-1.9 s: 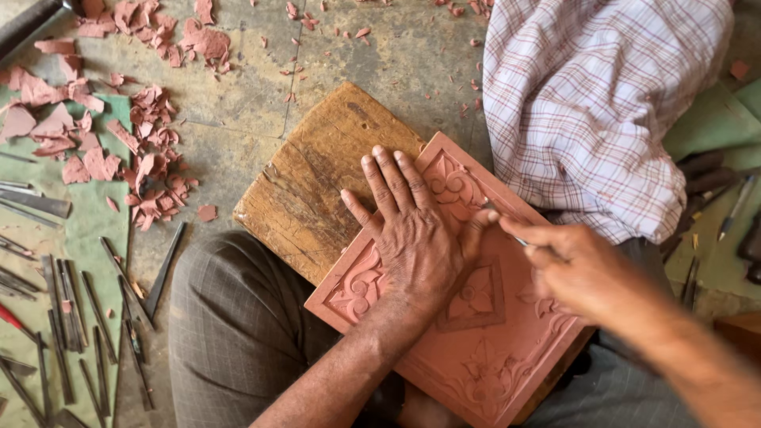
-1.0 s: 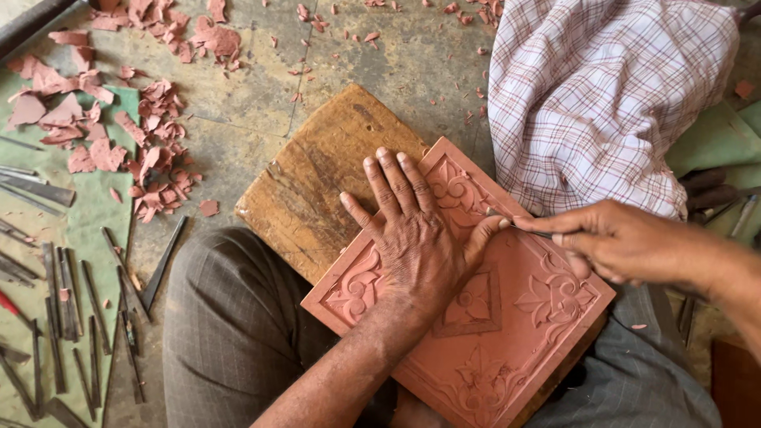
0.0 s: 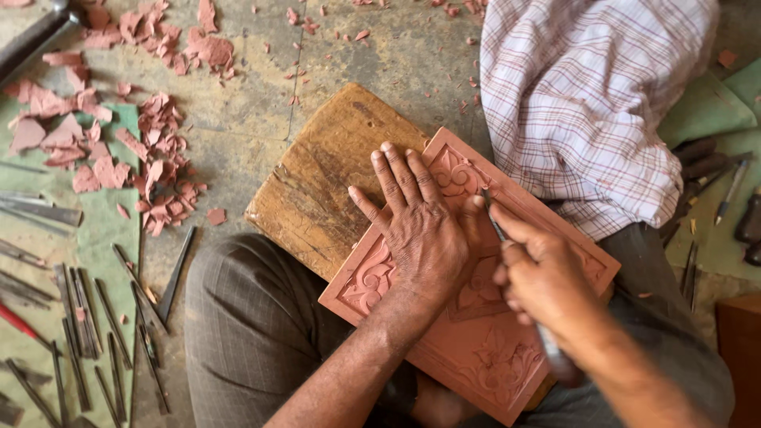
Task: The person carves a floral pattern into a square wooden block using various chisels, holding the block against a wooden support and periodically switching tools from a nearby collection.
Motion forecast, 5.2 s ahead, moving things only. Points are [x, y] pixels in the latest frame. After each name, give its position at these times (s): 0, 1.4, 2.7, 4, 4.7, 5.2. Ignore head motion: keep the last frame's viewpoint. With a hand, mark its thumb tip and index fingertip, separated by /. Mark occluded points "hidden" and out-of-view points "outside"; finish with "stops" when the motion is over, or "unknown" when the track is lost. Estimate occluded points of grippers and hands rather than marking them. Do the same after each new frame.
square reddish block with floral carving: [470, 279] [470, 274] [468, 272] [482, 269] [479, 268] [473, 274]
chisel with bulbous dark handle and brass ferrule: [527, 291] [576, 255] [554, 262] [511, 272] [484, 266] [488, 267]
left hand: [478, 193]/[404, 151] [500, 209]/[404, 147] [494, 205]/[404, 146] [486, 201]/[404, 134] [468, 192]/[395, 136] [466, 199]/[391, 142]
right hand: [499, 244]/[494, 209] [541, 230]/[514, 213] [526, 235]/[499, 213] [497, 240]/[473, 217] [476, 232]/[459, 207] [475, 232]/[456, 215]

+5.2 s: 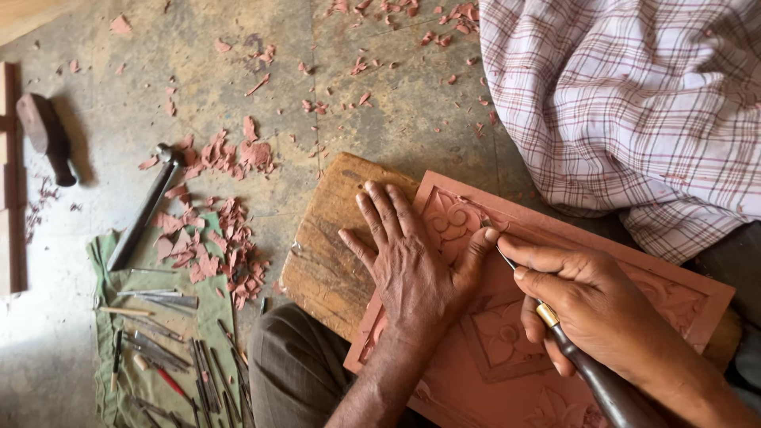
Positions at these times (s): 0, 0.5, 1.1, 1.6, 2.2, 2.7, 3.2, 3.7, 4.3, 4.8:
square reddish block with floral carving: [514, 333] [511, 328] [512, 330] [509, 332] [508, 327] [499, 332] stops
chisel with bulbous dark handle and brass ferrule: [548, 316] [537, 302] [549, 307] [562, 304] [588, 297] [602, 324] [581, 331] [598, 321] [552, 317] [585, 318]
left hand: [494, 230]/[384, 187] [483, 219]/[380, 183] [485, 225]/[384, 186] [491, 230]/[382, 189] [475, 229]/[372, 187] [505, 251]/[374, 203] [497, 244]/[372, 198] [503, 252]/[373, 200] [485, 237]/[374, 197] [494, 244]/[375, 198]
right hand: [517, 272]/[499, 246] [515, 265]/[488, 234] [521, 268]/[492, 240] [528, 263]/[505, 244] [566, 257]/[525, 216] [557, 282]/[533, 249] [538, 286]/[520, 251] [553, 284]/[528, 249] [525, 266]/[510, 206] [543, 279]/[521, 254]

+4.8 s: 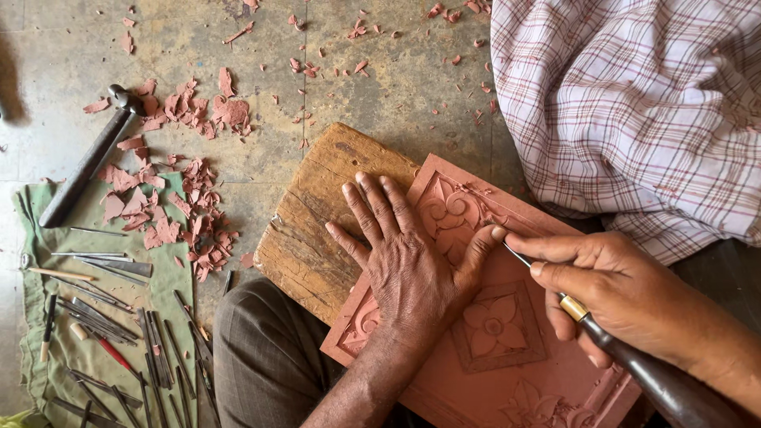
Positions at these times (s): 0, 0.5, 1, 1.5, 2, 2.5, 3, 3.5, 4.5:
square reddish block with floral carving: [493, 321] [497, 318] [495, 319] [491, 315] [493, 312] [483, 328] [471, 347] stops
chisel with bulbous dark handle and brass ferrule: [574, 309] [524, 306] [541, 311] [543, 301] [532, 286] [595, 295] [571, 345] [596, 347] [535, 337]
left hand: [494, 233]/[377, 179] [479, 216]/[376, 178] [486, 226]/[377, 180] [483, 222]/[379, 175] [474, 209]/[376, 175] [468, 215]/[362, 159] [482, 265]/[347, 211] [488, 267]/[349, 209] [470, 245]/[351, 202]
right hand: [537, 270]/[515, 246] [504, 261]/[485, 227] [510, 266]/[491, 237] [512, 260]/[493, 233] [502, 245]/[478, 215] [576, 249]/[558, 189] [531, 313]/[503, 264] [549, 305]/[531, 266] [509, 302]/[490, 245]

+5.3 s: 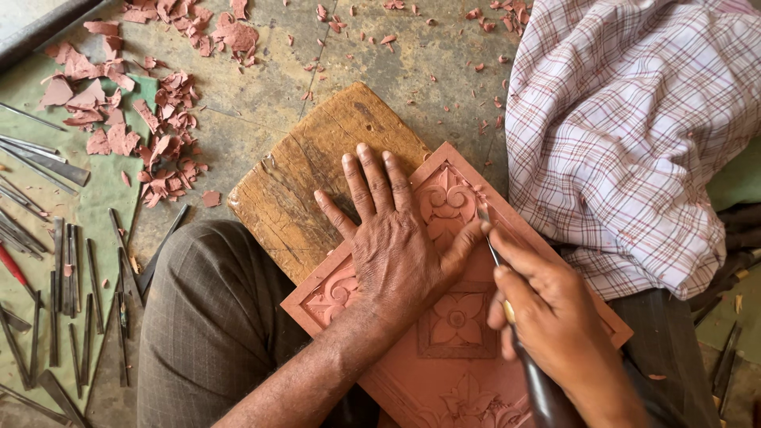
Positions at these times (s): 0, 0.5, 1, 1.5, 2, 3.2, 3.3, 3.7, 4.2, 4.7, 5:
square reddish block with floral carving: [457, 311] [456, 310] [455, 313] [453, 311] [450, 313] [490, 303] [491, 310] [498, 301] [482, 316] [470, 329] [465, 338]
chisel with bulbous dark handle and brass ferrule: [510, 313] [502, 304] [557, 320] [538, 325] [514, 309] hidden hidden outside [623, 386] [643, 343] [655, 322]
worn brown wooden support: [326, 177] [326, 177] [326, 177] [326, 177] [326, 177] [326, 177] [326, 177] [326, 177] [353, 179] [314, 230] [294, 255]
left hand: [481, 224]/[381, 156] [478, 218]/[380, 156] [492, 241]/[387, 159] [487, 240]/[384, 157] [478, 224]/[381, 157] [228, 337]/[197, 314] [223, 341]/[192, 313] [246, 286]/[202, 239] [302, 215]/[250, 176] [249, 264]/[232, 243] [232, 291]/[228, 280]
right hand: [494, 272]/[485, 231] [488, 262]/[485, 229] [529, 286]/[510, 249] [516, 291]/[499, 249] [497, 274]/[490, 232] [631, 371]/[645, 355] [627, 369]/[642, 356] [621, 369]/[634, 362] [631, 361]/[641, 347] [656, 295]/[657, 285] [665, 276]/[667, 270]

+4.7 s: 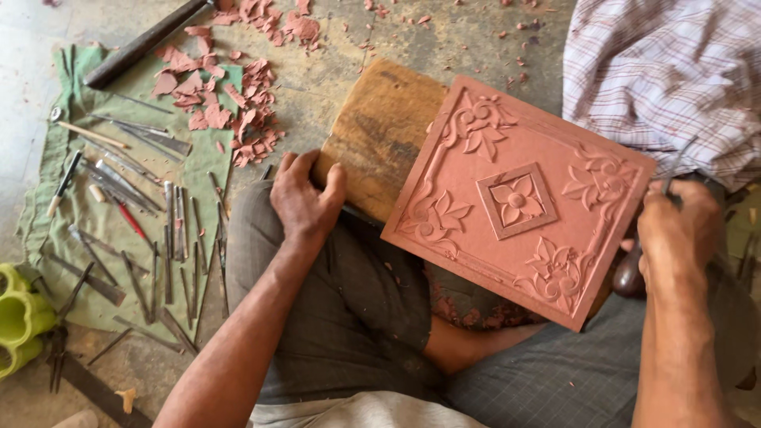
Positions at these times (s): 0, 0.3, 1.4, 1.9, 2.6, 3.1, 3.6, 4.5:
square reddish block with floral carving: [517, 201] [518, 201] [513, 181] stops
chisel with bulbous dark handle and brass ferrule: [648, 232] [657, 210] outside outside outside outside outside outside
narrow chisel with black handle and brass ferrule: hidden hidden hidden hidden hidden outside outside [757, 281]
worn brown wooden support: [386, 140] [373, 156] [395, 163] [478, 167] [439, 172] [369, 144] stops
white plaid cloth: [664, 81] [664, 81] [664, 81] outside outside [670, 29] stops
left hand: [336, 166]/[319, 153] [323, 185]/[315, 182] [346, 166]/[336, 175] [421, 162]/[409, 164] [392, 178]/[390, 185] [491, 300]/[495, 307] [512, 309]/[525, 318] [520, 313]/[536, 318]
right hand: [657, 189]/[657, 184] [663, 170]/[665, 168] outside outside outside outside outside [740, 287]/[752, 278]

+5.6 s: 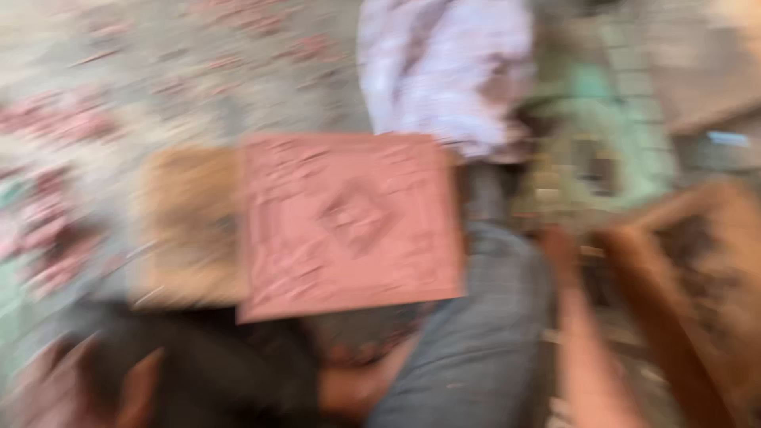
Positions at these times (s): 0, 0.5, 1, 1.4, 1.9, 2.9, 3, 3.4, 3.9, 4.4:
square reddish block with floral carving: [353, 220] [353, 220] [376, 237] [378, 234] stops
narrow chisel with black handle and brass ferrule: hidden [510, 277] [345, 257] [343, 256] [352, 257] [342, 249] [345, 248] [334, 222] [349, 247] [331, 251]
left hand: [148, 349]/[81, 335] [262, 257]/[170, 205] [312, 225]/[194, 160] [316, 224]/[201, 159] [319, 222]/[205, 159] [314, 211]/[203, 156] [313, 209]/[206, 159] [307, 203]/[199, 156] [300, 180]/[200, 146] [314, 219]/[196, 152]
right hand: [530, 222]/[542, 210] [439, 266]/[447, 235] [355, 275]/[351, 243] [349, 283]/[353, 247] [362, 277]/[358, 247] [350, 265]/[348, 241] [352, 265]/[351, 242] [340, 239]/[338, 222] [356, 264]/[358, 240] [340, 264]/[340, 238]

